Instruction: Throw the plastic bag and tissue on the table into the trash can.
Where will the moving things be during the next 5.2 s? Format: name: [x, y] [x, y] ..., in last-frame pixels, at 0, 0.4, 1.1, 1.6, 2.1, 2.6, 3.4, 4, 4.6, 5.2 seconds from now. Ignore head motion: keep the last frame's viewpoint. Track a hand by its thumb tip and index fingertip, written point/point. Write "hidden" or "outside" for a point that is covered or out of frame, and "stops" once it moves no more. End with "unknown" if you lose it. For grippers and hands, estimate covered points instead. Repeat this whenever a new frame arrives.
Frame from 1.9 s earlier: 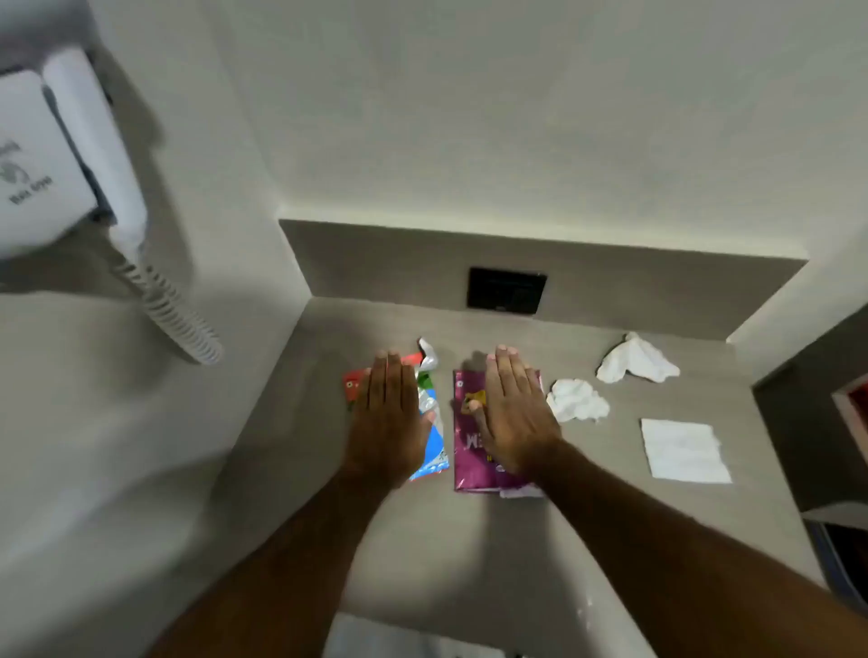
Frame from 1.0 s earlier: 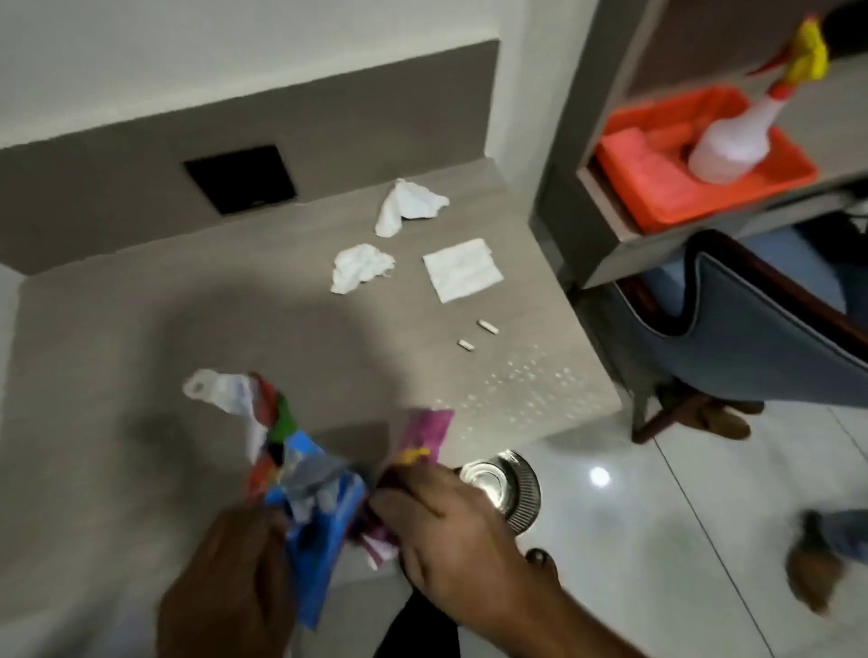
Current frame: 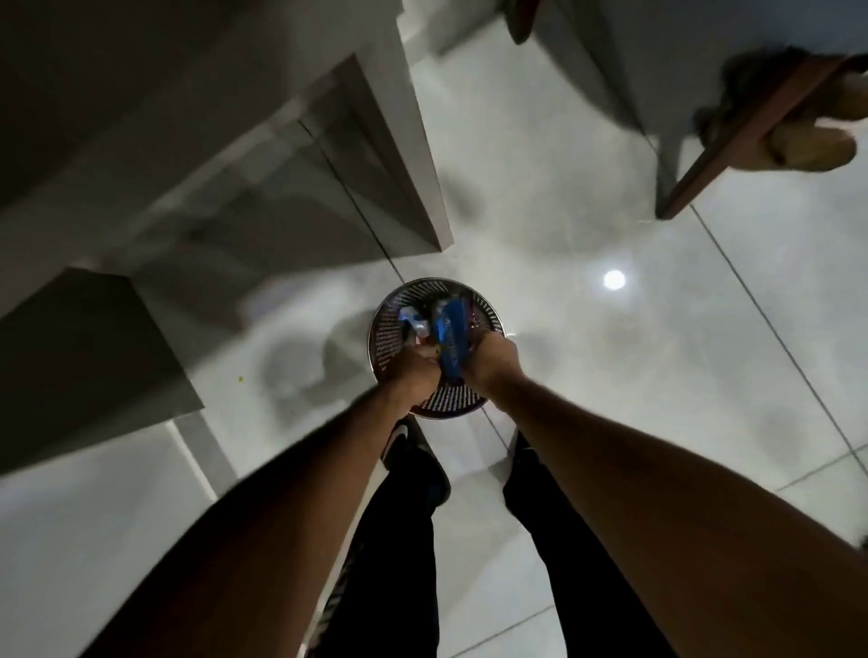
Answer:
pointed crumpled tissue: hidden hidden hidden outside outside [424, 339] hidden hidden [415, 338] [415, 338]
square white tissue: hidden hidden hidden hidden [664, 324] [469, 363] [468, 354] stops
left hand: [430, 369]/[446, 356] [445, 417]/[465, 390] unknown
right hand: [450, 355]/[459, 339] [571, 335]/[560, 322] unknown

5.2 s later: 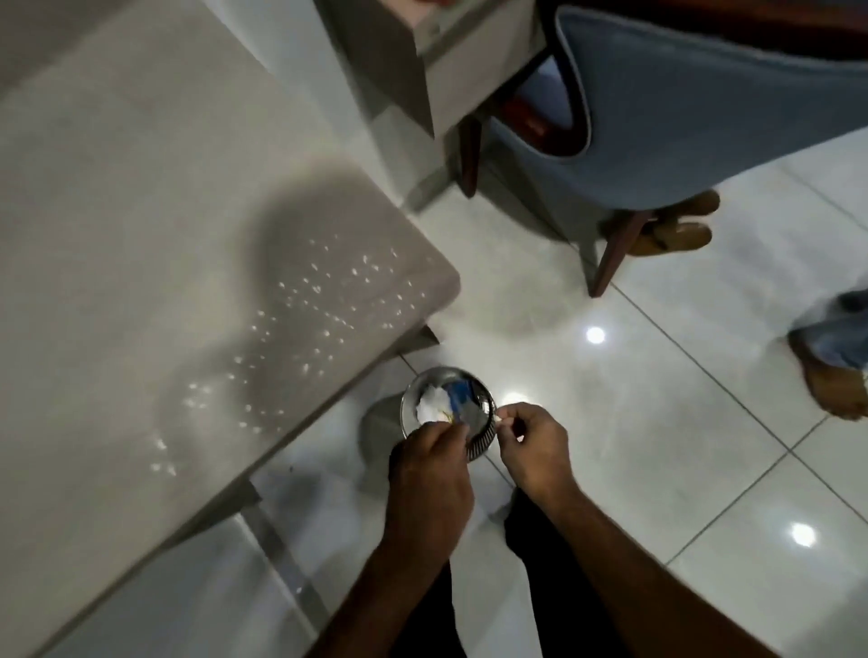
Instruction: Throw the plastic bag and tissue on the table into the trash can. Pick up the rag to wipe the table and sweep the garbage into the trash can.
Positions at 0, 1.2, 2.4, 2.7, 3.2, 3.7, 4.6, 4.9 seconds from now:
coral red rag: outside outside outside outside [536, 410] [533, 398] [423, 174] [244, 217]
round metal trash can: [448, 412] [448, 412] [448, 412] [448, 412] [448, 412] [450, 409] [362, 523] [364, 503]
left hand: [456, 446]/[467, 432] [358, 94]/[326, 71] [303, 86]/[218, 35] [300, 86]/[225, 11] [473, 451]/[458, 418] [447, 450]/[452, 447] [339, 610]/[357, 569] [353, 576]/[361, 548]
right hand: [506, 422]/[496, 418] [521, 219]/[512, 190] outside outside [550, 424]/[533, 389] [543, 417]/[533, 431] [437, 166]/[443, 140] [307, 268]/[273, 216]

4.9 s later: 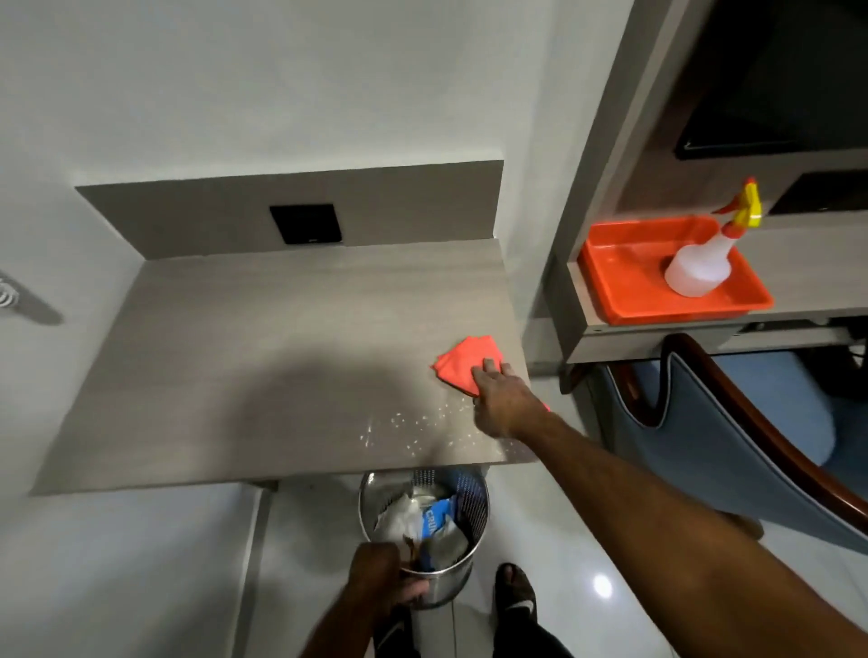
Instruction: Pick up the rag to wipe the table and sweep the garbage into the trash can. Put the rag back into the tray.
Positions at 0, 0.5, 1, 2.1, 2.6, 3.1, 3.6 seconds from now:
coral red rag: [472, 366] [465, 465] [415, 532] [419, 561] [468, 556] [467, 535] [538, 493]
round metal trash can: [425, 529] [434, 529] [444, 523] [410, 557] [458, 557] stops
left hand: [402, 560]/[408, 551] [429, 545]/[431, 552] [426, 536]/[440, 537] [375, 590]/[391, 593] [438, 582]/[444, 586] [449, 510]/[459, 551] [551, 490]/[549, 477]
right hand: [482, 403]/[480, 370] [504, 509]/[461, 470] [455, 544]/[414, 510] [446, 574]/[433, 538] [479, 577]/[486, 546] [485, 565]/[491, 536] [473, 562]/[584, 503]

